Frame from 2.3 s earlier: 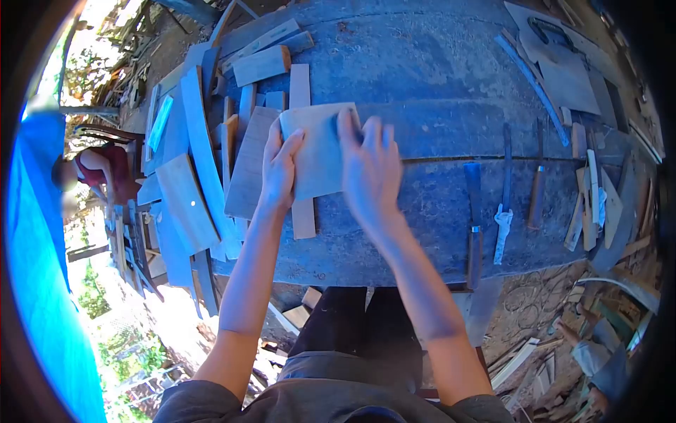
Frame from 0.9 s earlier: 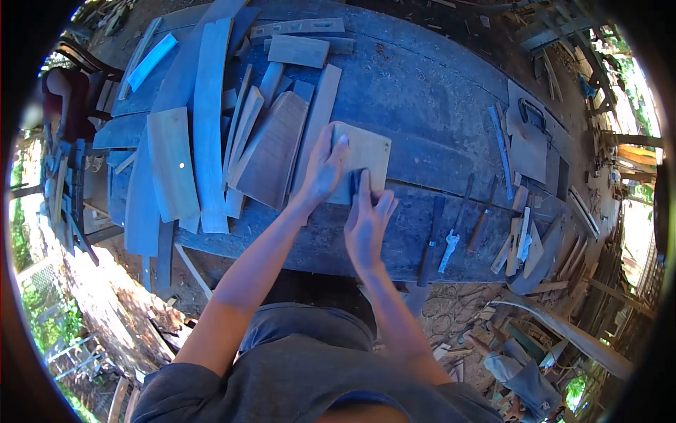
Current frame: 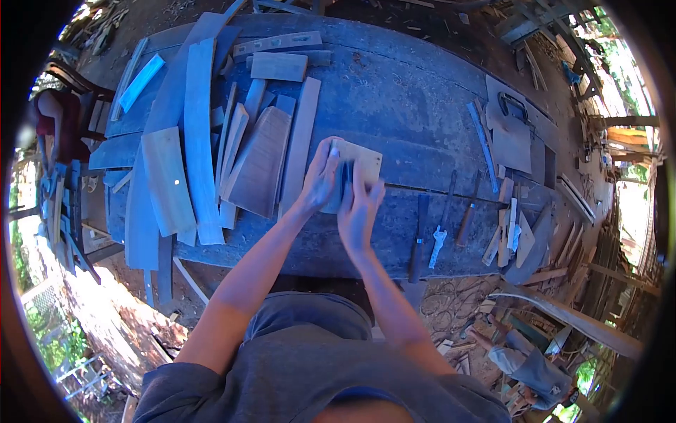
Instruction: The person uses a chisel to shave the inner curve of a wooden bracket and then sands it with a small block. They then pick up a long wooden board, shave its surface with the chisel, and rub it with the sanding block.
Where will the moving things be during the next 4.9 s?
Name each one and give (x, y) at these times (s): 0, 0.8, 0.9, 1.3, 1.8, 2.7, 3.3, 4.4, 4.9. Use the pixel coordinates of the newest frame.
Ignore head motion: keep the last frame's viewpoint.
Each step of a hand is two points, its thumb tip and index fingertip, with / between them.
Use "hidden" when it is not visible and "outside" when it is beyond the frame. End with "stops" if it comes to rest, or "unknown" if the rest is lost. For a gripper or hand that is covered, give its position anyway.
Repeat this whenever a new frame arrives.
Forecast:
wooden bracket with curved brace: (354, 169) (365, 170) (354, 183) (355, 182) (348, 162) (343, 164) (365, 181) (365, 185) (368, 179)
small dark sanding block: (348, 178) (357, 191) (370, 147) (382, 154) (374, 155) (363, 186) (394, 185) (378, 153) (384, 162)
left hand: (335, 148)/(342, 142) (348, 148)/(350, 143) (353, 151)/(355, 147) (344, 152)/(348, 148) (359, 163)/(326, 130) (343, 162)/(320, 128) (360, 176)/(340, 146) (362, 156)/(358, 147) (358, 156)/(353, 147)
right hand: (348, 186)/(358, 162) (359, 199)/(366, 176) (369, 163)/(382, 141) (374, 171)/(385, 149) (375, 170)/(386, 149) (367, 192)/(370, 172) (393, 188)/(397, 174) (379, 160)/(387, 145) (388, 168)/(395, 156)

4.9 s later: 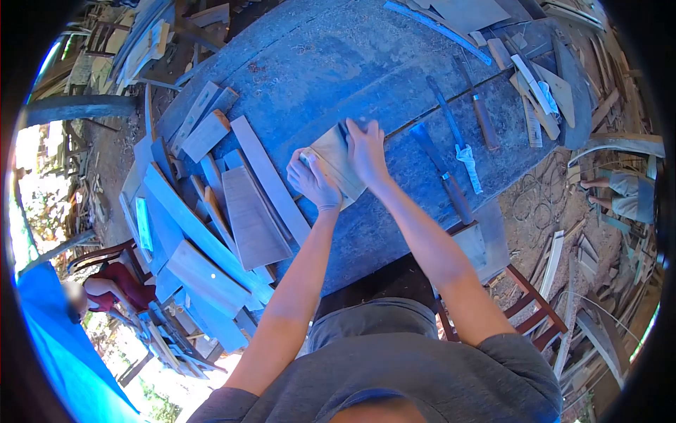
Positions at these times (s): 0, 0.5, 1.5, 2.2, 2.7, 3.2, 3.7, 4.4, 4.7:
wooden bracket with curved brace: (338, 164) (345, 162) (341, 166) (337, 166) (332, 156) (338, 156) (344, 166) (344, 173) (318, 154)
small dark sanding block: (345, 132) (357, 195) (359, 163) (344, 132) (319, 153) (351, 174) (387, 169) (370, 146) (391, 155)
left hand: (309, 155)/(303, 149) (311, 156)/(304, 149) (311, 156)/(304, 149) (309, 157)/(303, 151) (305, 159)/(303, 152) (318, 150)/(302, 151) (322, 139)/(317, 139) (311, 144)/(309, 137) (317, 157)/(285, 143)
right hand: (353, 135)/(351, 119) (366, 198)/(365, 176) (367, 169)/(364, 150) (351, 135)/(347, 117) (328, 157)/(320, 138) (361, 181)/(353, 161) (386, 177)/(392, 157) (376, 152)/(374, 132) (393, 164)/(395, 144)

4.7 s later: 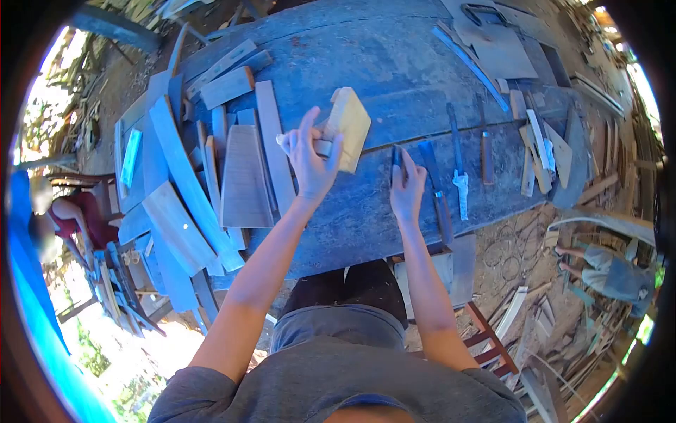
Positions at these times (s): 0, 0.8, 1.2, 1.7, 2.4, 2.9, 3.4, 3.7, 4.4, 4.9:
wooden bracket with curved brace: (338, 132) (328, 154) (339, 149) (336, 153) (326, 155) (339, 153) (341, 151) (342, 150) (338, 149) (328, 160)
small dark sanding block: (397, 159) (396, 157) (359, 196) (354, 136) (320, 138) (316, 161) (308, 199) (299, 192) (382, 174) (359, 147)
left hand: (335, 135)/(312, 111) (310, 174)/(295, 141) (340, 159)/(310, 131) (336, 173)/(317, 144) (334, 171)/(308, 149) (337, 177)/(315, 153) (329, 178)/(318, 156) (332, 174)/(312, 152) (323, 173)/(331, 169) (330, 196)/(346, 208)
right hand: (396, 168)/(403, 150) (395, 166)/(401, 146) (358, 206)/(364, 186) (364, 151)/(362, 123) (341, 150)/(328, 124) (328, 173)/(324, 144) (324, 201)/(313, 175) (319, 197)/(309, 170) (389, 176)/(377, 158) (338, 161)/(365, 140)

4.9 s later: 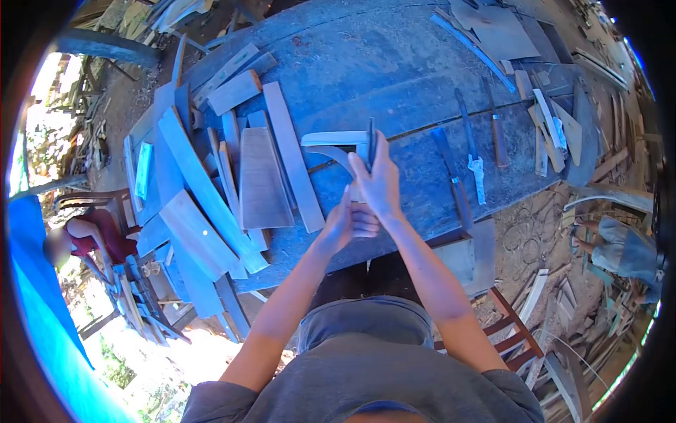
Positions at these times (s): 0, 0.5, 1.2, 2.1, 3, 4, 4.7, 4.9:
wooden bracket with curved brace: (343, 154) (332, 163) (338, 142) (337, 146) (344, 143) (330, 134) (341, 131) (347, 140)
small dark sanding block: (373, 140) (370, 143) (344, 173) (358, 166) (389, 113) (342, 143) (348, 136) (350, 161)
left hand: (348, 190)/(365, 201) (366, 185)/(314, 166) (362, 178)/(338, 148) (298, 145)/(295, 118) (325, 133)/(298, 125) (310, 124)/(321, 127) (318, 118)/(322, 122) (326, 118)/(328, 121)
right hand: (354, 155)/(378, 131) (380, 152)/(386, 125) (358, 184)/(351, 155) (368, 176)/(366, 143) (391, 128)/(396, 98) (359, 158)/(341, 133) (366, 150)/(352, 124) (367, 174)/(355, 148)

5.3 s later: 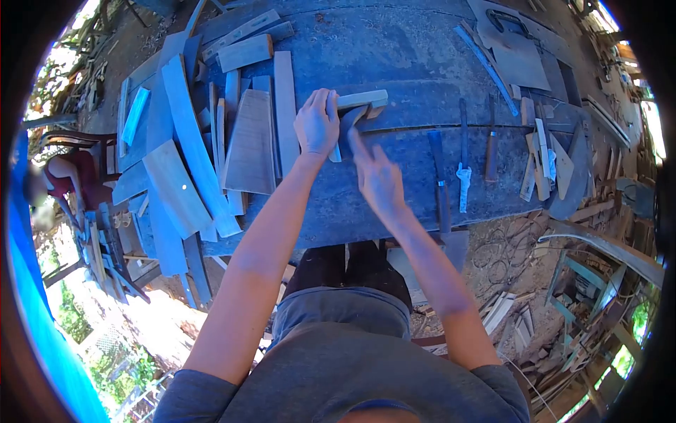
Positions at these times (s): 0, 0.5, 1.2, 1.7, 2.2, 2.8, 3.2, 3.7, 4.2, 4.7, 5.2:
wooden bracket with curved brace: (352, 116) (356, 114) (358, 113) (361, 110) (361, 116) (361, 119) (365, 117) (364, 114) (365, 112) (366, 117) (368, 108)
small dark sanding block: (353, 141) (358, 137) (352, 148) (354, 122) (358, 133) (360, 128) (363, 127) (357, 126) (361, 139) (365, 153) (363, 120)
left hand: (332, 92)/(333, 99) (331, 93)/(334, 99) (333, 94)/(334, 100) (342, 95)/(342, 96) (351, 99)/(350, 99) stops
right hand: (362, 163)/(356, 132) (372, 160)/(368, 126) (361, 169)/(357, 138) (362, 140)/(360, 109) (364, 152)/(355, 124) (370, 152)/(364, 121) (369, 151)/(363, 119) (364, 148)/(360, 113) (365, 161)/(362, 127) (370, 173)/(367, 142) (371, 136)/(369, 108)

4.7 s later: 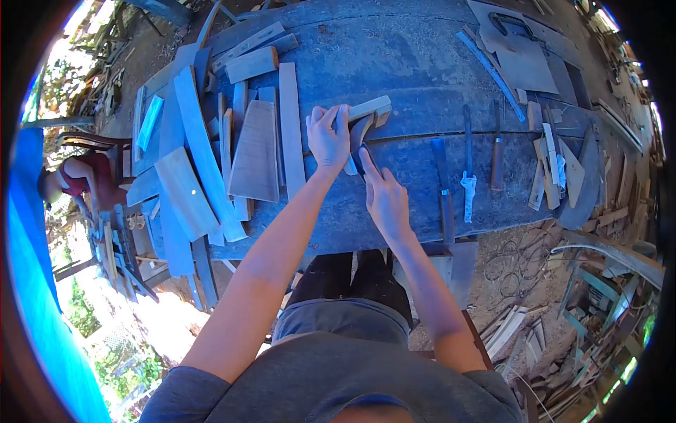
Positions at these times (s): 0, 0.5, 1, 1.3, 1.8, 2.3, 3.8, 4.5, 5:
wooden bracket with curved brace: (360, 125) (361, 116) (361, 119) (364, 120) (365, 127) (364, 131) (330, 133) (345, 156) (354, 183)
small dark sanding block: (361, 161) (359, 129) (363, 136) (360, 133) (364, 160) (375, 198) (411, 168) (411, 168) hidden
left hand: (344, 108)/(347, 110) (345, 108)/(348, 108) (346, 108)/(348, 109) (348, 108)/(349, 107) (351, 108)/(350, 108) (350, 111)/(351, 110) (310, 150)/(316, 146) (315, 164)/(314, 163) (298, 185)/(303, 175)
right hand: (368, 181)/(364, 150) (369, 145)/(366, 117) (374, 150)/(372, 122) (371, 150)/(366, 124) (373, 172)/(368, 143) (383, 205)/(380, 178) (389, 145)/(398, 136) (405, 187)/(386, 190) (420, 185)/(391, 171)

